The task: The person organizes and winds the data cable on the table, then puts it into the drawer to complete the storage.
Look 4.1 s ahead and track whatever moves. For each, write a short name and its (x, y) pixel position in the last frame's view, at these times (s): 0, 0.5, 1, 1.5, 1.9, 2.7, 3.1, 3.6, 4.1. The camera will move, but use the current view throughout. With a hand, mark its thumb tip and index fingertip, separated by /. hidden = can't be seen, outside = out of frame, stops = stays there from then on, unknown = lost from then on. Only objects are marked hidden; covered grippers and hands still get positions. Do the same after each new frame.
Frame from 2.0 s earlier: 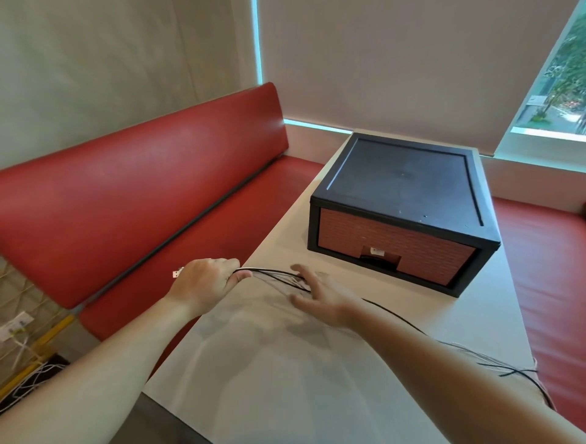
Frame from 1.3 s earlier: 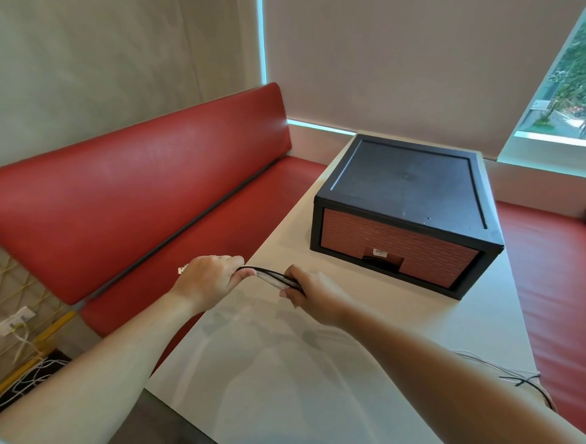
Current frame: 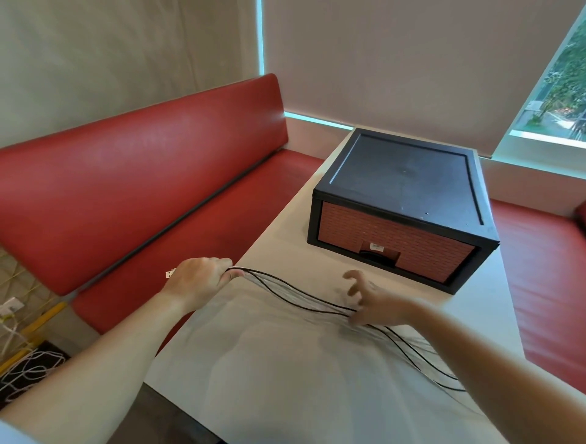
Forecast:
bundle of black and white data cables: (307, 300) (263, 279) (318, 285) (305, 296) (300, 305) (348, 293) (336, 278) (327, 271) (328, 268)
left hand: (238, 272)/(218, 276) (241, 275)/(219, 279) (242, 271)/(221, 276) (214, 282)/(198, 291) (184, 305)/(186, 309) (345, 291)/(327, 288) (319, 274)/(294, 275) (306, 260)/(282, 261) (302, 257)/(285, 254)
right hand: (348, 322)/(341, 283) (291, 289)/(290, 289) (380, 302)/(393, 310) (388, 312)/(399, 321) (372, 315)/(383, 321) (354, 301)/(367, 302) (354, 292)/(371, 297) (357, 280)/(354, 286) (362, 287)/(368, 293)

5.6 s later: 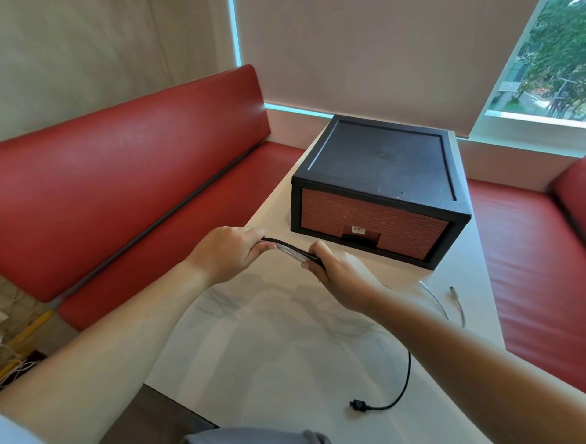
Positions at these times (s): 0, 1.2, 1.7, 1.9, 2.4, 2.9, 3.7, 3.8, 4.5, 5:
bundle of black and white data cables: (289, 249) (288, 240) (273, 208) (281, 201) (276, 221) (299, 227) (285, 197) (281, 186) (274, 86) (310, 79)
left hand: (273, 242)/(256, 243) (257, 229)/(231, 235) (243, 189)/(215, 199) (259, 190)/(234, 198) (255, 218)/(234, 230) (308, 254)/(295, 242) (273, 188)/(242, 205) (273, 179)/(237, 194) (265, 76)/(236, 96) (308, 72)/(270, 90)
right hand: (302, 261)/(313, 260) (356, 274)/(371, 277) (360, 264)/(377, 270) (319, 264)/(339, 208) (303, 229)/(313, 238) (295, 233)/(299, 232) (341, 244)/(351, 247) (345, 242)/(354, 247) (383, 194)/(376, 208) (380, 139)/(367, 134)

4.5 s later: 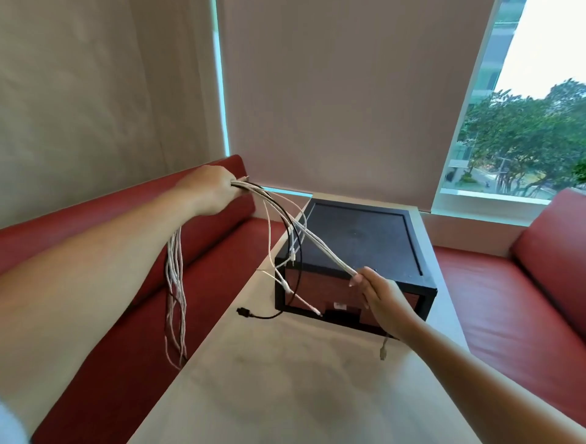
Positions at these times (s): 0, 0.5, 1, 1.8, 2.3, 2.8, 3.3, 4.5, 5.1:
bundle of black and white data cables: (258, 191) (286, 189) (293, 201) (282, 209) (278, 215) (265, 194) (235, 172) (250, 138) (243, 144)
left hand: (250, 184)/(227, 200) (284, 184)/(254, 197) (294, 197)/(265, 209) (284, 198)/(254, 214) (283, 202)/(251, 217) (256, 181)/(233, 200) (226, 162)/(207, 182) (240, 126)/(221, 149) (233, 131)/(211, 153)
right hand: (355, 275)/(351, 287) (345, 233)/(335, 227) (303, 264)/(305, 258) (309, 304)/(318, 296) (320, 310)/(324, 303) (332, 290)/(338, 303) (374, 304)/(381, 321) (294, 247)/(288, 258) (307, 285)/(305, 292)

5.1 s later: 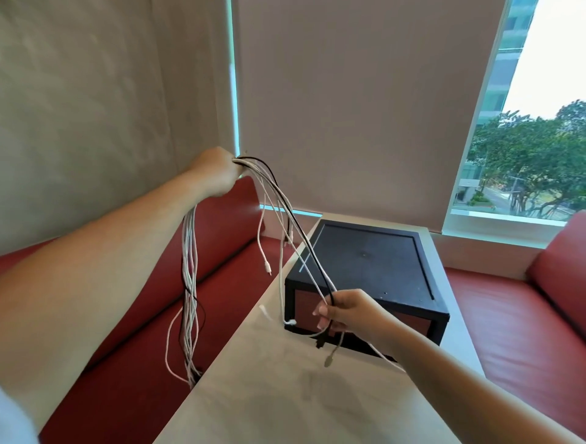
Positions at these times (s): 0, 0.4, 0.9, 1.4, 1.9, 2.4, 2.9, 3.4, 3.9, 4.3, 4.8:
bundle of black and white data cables: (258, 172) (263, 173) (262, 173) (258, 168) (264, 174) (265, 195) (298, 255) (305, 211) (333, 199) (318, 254) (328, 197)
left hand: (249, 160)/(228, 180) (248, 163)/(234, 181) (247, 164)/(231, 181) (245, 158)/(225, 178) (250, 164)/(232, 183) (258, 198)/(239, 201) (287, 258)/(284, 256) (303, 235)/(281, 237) (255, 227)/(231, 233) (283, 219)/(251, 232) (292, 227)/(270, 241)
right hand: (317, 308)/(315, 315) (321, 342)/(325, 341) (330, 341)/(337, 336) (351, 353)/(344, 354) (372, 349)/(360, 348) (371, 358)/(362, 343) (291, 254)/(294, 223) (328, 211)/(327, 214) (418, 212)/(417, 227) (343, 291)/(348, 227) (338, 202)/(336, 209)

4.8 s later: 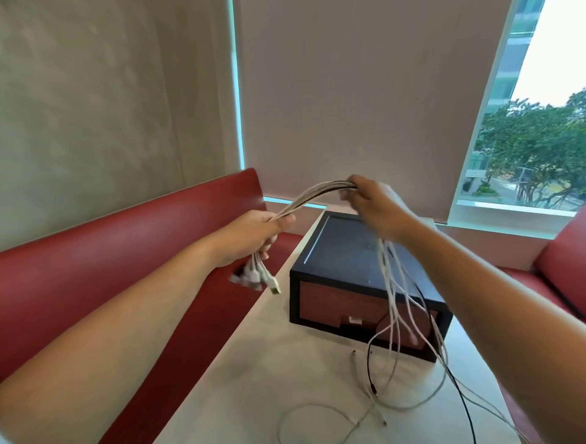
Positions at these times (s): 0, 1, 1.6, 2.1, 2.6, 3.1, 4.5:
bundle of black and white data cables: (334, 187) (364, 280) (332, 251) (323, 249) (327, 264) (348, 276) (346, 282)
left hand: (297, 218)/(275, 232) (310, 211)/(307, 233) (300, 227)/(306, 246) (299, 229)/(308, 240) (302, 236)/(311, 254) (321, 259)/(329, 272) (329, 249)/(353, 270)
right hand: (344, 192)/(342, 199) (316, 239)/(305, 195) (290, 313)/(308, 296) (292, 303)/(308, 290) (323, 257)/(322, 224) (329, 236)/(320, 243) (335, 236)/(325, 245)

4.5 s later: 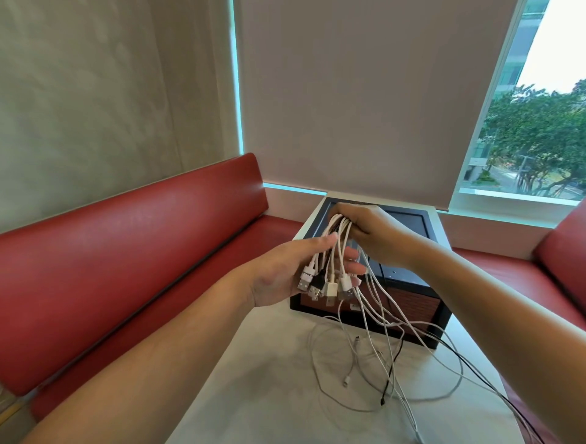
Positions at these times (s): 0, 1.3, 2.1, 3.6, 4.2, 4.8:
bundle of black and white data cables: (353, 270) (339, 227) (328, 255) (324, 255) (323, 214) (324, 175)
left hand: (336, 236)/(360, 258) (323, 226)/(324, 253) (329, 178)/(344, 190) (307, 247)/(302, 264) (278, 208)/(272, 232) (261, 184)/(263, 211)
right hand: (341, 222)/(331, 231) (342, 227)/(351, 232) (311, 275)/(328, 293) (333, 240)/(342, 260) (343, 227)/(355, 240) (359, 194)/(357, 211)

